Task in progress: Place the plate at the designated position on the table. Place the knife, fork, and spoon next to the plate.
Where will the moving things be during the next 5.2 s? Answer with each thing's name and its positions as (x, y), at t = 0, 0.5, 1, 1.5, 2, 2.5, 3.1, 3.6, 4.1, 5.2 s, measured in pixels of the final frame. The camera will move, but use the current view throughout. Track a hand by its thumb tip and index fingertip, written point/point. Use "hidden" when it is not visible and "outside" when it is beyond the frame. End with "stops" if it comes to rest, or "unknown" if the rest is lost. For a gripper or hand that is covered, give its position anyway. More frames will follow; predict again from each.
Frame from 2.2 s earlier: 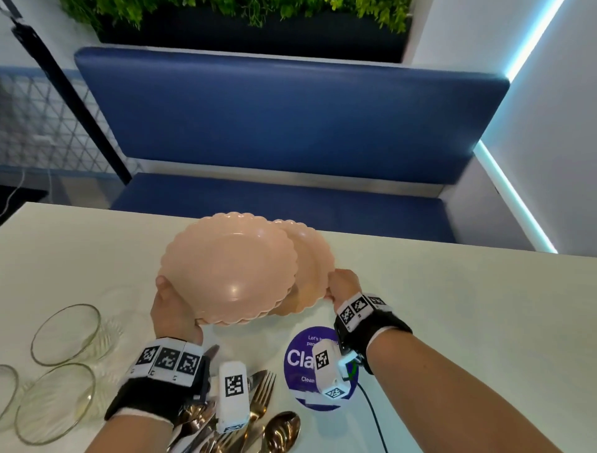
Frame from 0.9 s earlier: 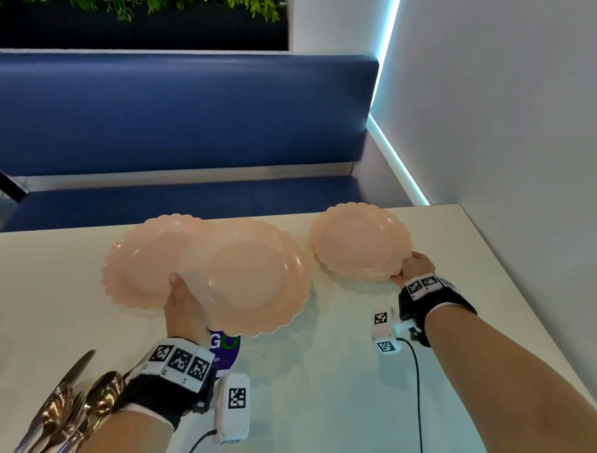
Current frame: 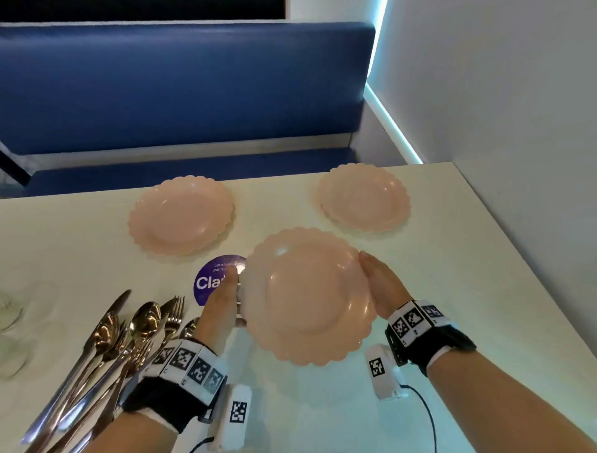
pink scalloped plate: (309, 295) (313, 335) (318, 375) stops
bunch of cutlery: (112, 369) (112, 369) (112, 369) (136, 366) (133, 367) (135, 364) (141, 359) (142, 354) (138, 347) (130, 301)
table knife: hidden hidden hidden hidden hidden hidden hidden (133, 433) (123, 441) (127, 413)

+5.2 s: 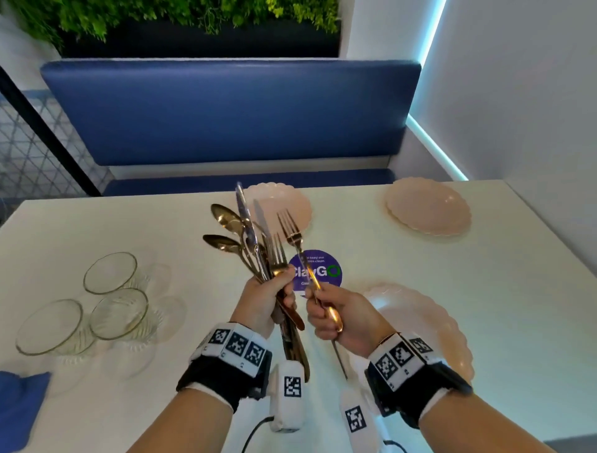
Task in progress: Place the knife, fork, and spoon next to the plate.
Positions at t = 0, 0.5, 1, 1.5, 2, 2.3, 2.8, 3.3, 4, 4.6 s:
bunch of cutlery: (266, 271) (350, 241) (384, 253) (388, 257) (404, 265) (419, 266) (403, 245) (427, 240) (417, 257) (404, 264)
table knife: (328, 332) (415, 295) (487, 328) (484, 343) (478, 342) stops
gold spoon: hidden hidden hidden hidden hidden hidden (408, 231) (458, 200) (492, 348) (493, 335)
left hand: (294, 269)/(289, 282) (373, 242)/(378, 243) (403, 256)/(409, 262) (412, 268)/(412, 270) (427, 278)/(436, 285) (445, 278)/(449, 283) (415, 271)/(409, 260) (464, 263)/(438, 253) (430, 259)/(433, 264) (420, 274)/(422, 273)
right hand: (311, 292)/(308, 295) (399, 290)/(394, 288) (479, 325)/(483, 333) (484, 350)/(473, 335) (488, 342)/(483, 323) (452, 287)/(450, 281) (401, 249)/(408, 250) (461, 195)/(462, 206) (495, 331)/(496, 340) (489, 304)/(491, 311)

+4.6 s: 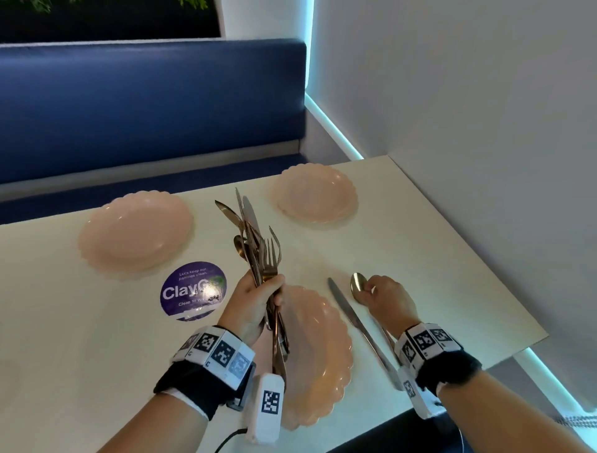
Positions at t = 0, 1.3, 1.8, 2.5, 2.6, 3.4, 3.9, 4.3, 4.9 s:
bunch of cutlery: (262, 271) (75, 351) (90, 351) (105, 319) (120, 301) (119, 299) (56, 290) outside outside
gold fork: hidden (210, 384) (226, 382) stops
table knife: hidden hidden hidden hidden hidden (6, 277) outside outside outside
left hand: (281, 278)/(279, 278) (97, 335)/(92, 343) (113, 342)/(109, 349) (122, 327)/(119, 327) (129, 319)/(137, 316) (145, 299)/(144, 296) (75, 296)/(72, 298) outside outside
right hand: (362, 287)/(366, 293) (202, 415)/(194, 413) (207, 424)/(203, 406) (116, 330)/(117, 327) (98, 313)/(89, 317) (117, 295)/(114, 288) (79, 200)/(70, 199) (43, 256)/(35, 261) (43, 249)/(52, 247)

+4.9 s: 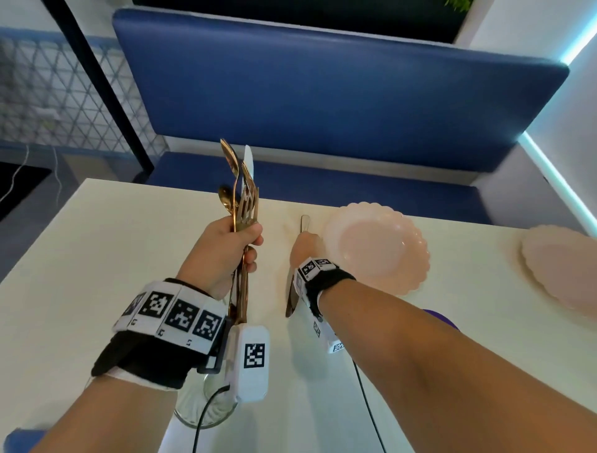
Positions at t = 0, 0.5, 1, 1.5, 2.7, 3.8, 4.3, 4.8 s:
bunch of cutlery: (243, 224) (250, 227) (255, 226) (287, 218) (230, 217) (280, 249) (434, 273) (433, 272)
table knife: (298, 265) (302, 252) stops
gold spoon: hidden hidden hidden (286, 193) (303, 219) hidden (289, 246) (289, 246)
gold fork: hidden hidden hidden hidden hidden hidden (510, 323) (574, 274)
left hand: (259, 222)/(264, 226) (265, 224)/(270, 228) (271, 224)/(274, 227) (298, 239)/(295, 229) (238, 227)/(245, 226) (286, 236)/(294, 243) (440, 253)/(452, 265) (441, 259)/(451, 269)
right hand: (299, 242)/(297, 240) (301, 225)/(299, 229) (297, 204)/(292, 209) (277, 220)/(293, 228) (298, 222)/(305, 229) (304, 242)/(303, 249) (461, 311)/(465, 295) (565, 281)/(549, 276)

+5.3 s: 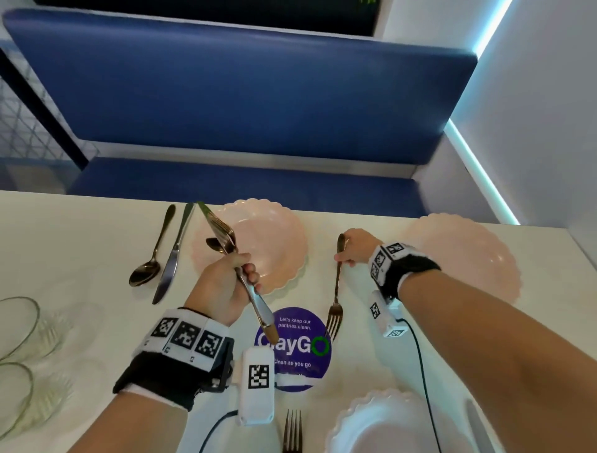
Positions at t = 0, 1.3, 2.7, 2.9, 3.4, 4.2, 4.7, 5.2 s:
bunch of cutlery: (238, 264) (281, 256) (328, 285) (278, 263) (286, 258) (303, 255) (314, 256) (316, 276)
gold fork: (338, 285) (336, 260) stops
table knife: hidden (282, 245) (337, 296) (379, 266) (372, 248) (382, 244) (383, 235) (385, 247)
gold spoon: hidden (275, 253) (326, 277) (267, 261) (276, 259) (294, 256) (306, 256) (316, 275)
gold fork: hidden (290, 238) hidden (292, 258) (300, 253) (315, 247) (323, 248) (306, 251)
left hand: (250, 257)/(248, 261) (285, 258)/(298, 255) (339, 293)/(335, 307) (286, 263)/(292, 275) (291, 257)/(302, 268) (308, 249)/(319, 256) (321, 260)/(329, 265) (337, 289)/(332, 280)
right hand: (333, 257)/(342, 247) (301, 238)/(292, 234) (367, 282)/(365, 277) (386, 271)/(391, 273) (384, 253)/(377, 252) (389, 246)/(387, 247) (382, 234)/(386, 233) (328, 275)/(320, 273)

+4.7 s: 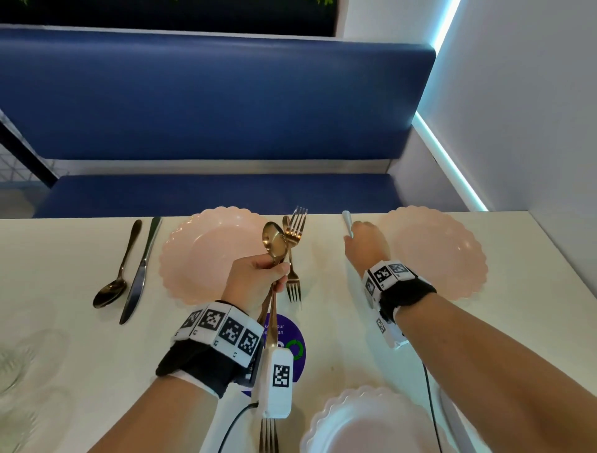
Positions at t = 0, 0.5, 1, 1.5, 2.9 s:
bunch of cutlery: (278, 262) (282, 282) hidden hidden hidden
gold spoon: (274, 262) (286, 280) (322, 261) (336, 252) (330, 255)
gold fork: (286, 252) (269, 257) (249, 263) (264, 267) hidden
left hand: (285, 265)/(293, 269) (303, 292)/(298, 284) (247, 245)/(260, 265) (264, 266)/(273, 274) unknown
right hand: (349, 232)/(354, 232) (294, 279)/(287, 277) (335, 272)/(340, 273) (339, 259)/(345, 260) unknown

